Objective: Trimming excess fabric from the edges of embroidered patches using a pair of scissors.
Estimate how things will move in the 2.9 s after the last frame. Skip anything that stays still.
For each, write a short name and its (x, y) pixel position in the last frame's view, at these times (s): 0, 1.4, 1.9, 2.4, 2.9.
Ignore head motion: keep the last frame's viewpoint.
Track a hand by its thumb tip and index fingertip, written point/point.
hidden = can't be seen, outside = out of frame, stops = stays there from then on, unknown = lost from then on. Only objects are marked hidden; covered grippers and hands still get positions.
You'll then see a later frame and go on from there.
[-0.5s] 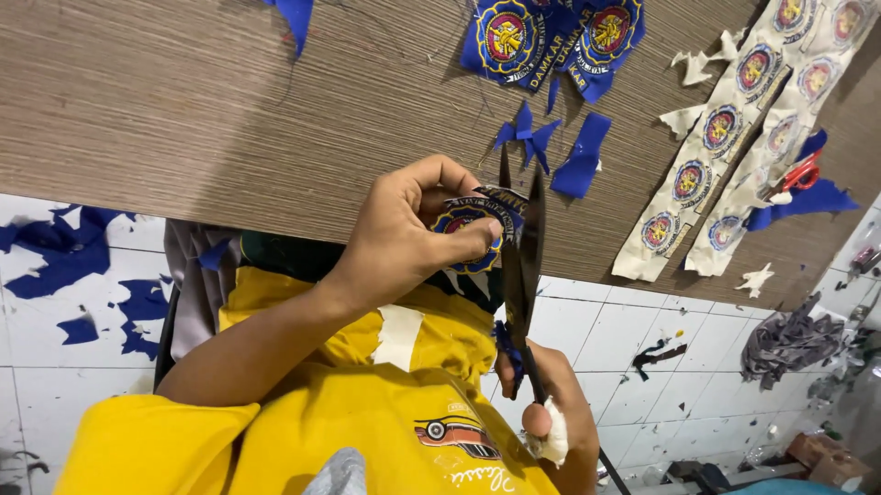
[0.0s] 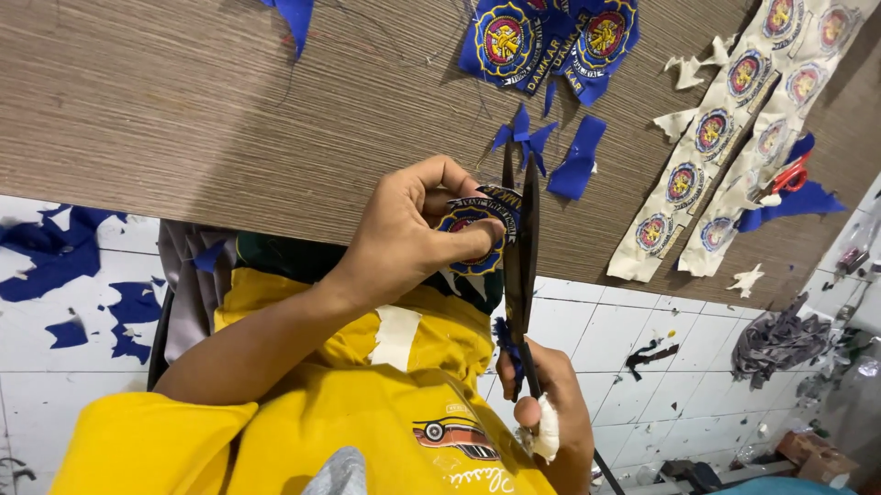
round embroidered patch with black banner: (476, 230) (472, 204) (477, 212) (475, 207) (477, 200)
large black scissors: (519, 297) (524, 295) (519, 305) (538, 295) (556, 279)
left hand: (500, 232)/(472, 203) (491, 198)/(504, 180) (497, 209)/(501, 189) (480, 193)/(494, 189) (480, 187)/(502, 158)
right hand: (539, 410)/(508, 385) (551, 402)/(493, 373) (542, 413)/(498, 383) (540, 396)/(504, 363) (520, 352)/(571, 349)

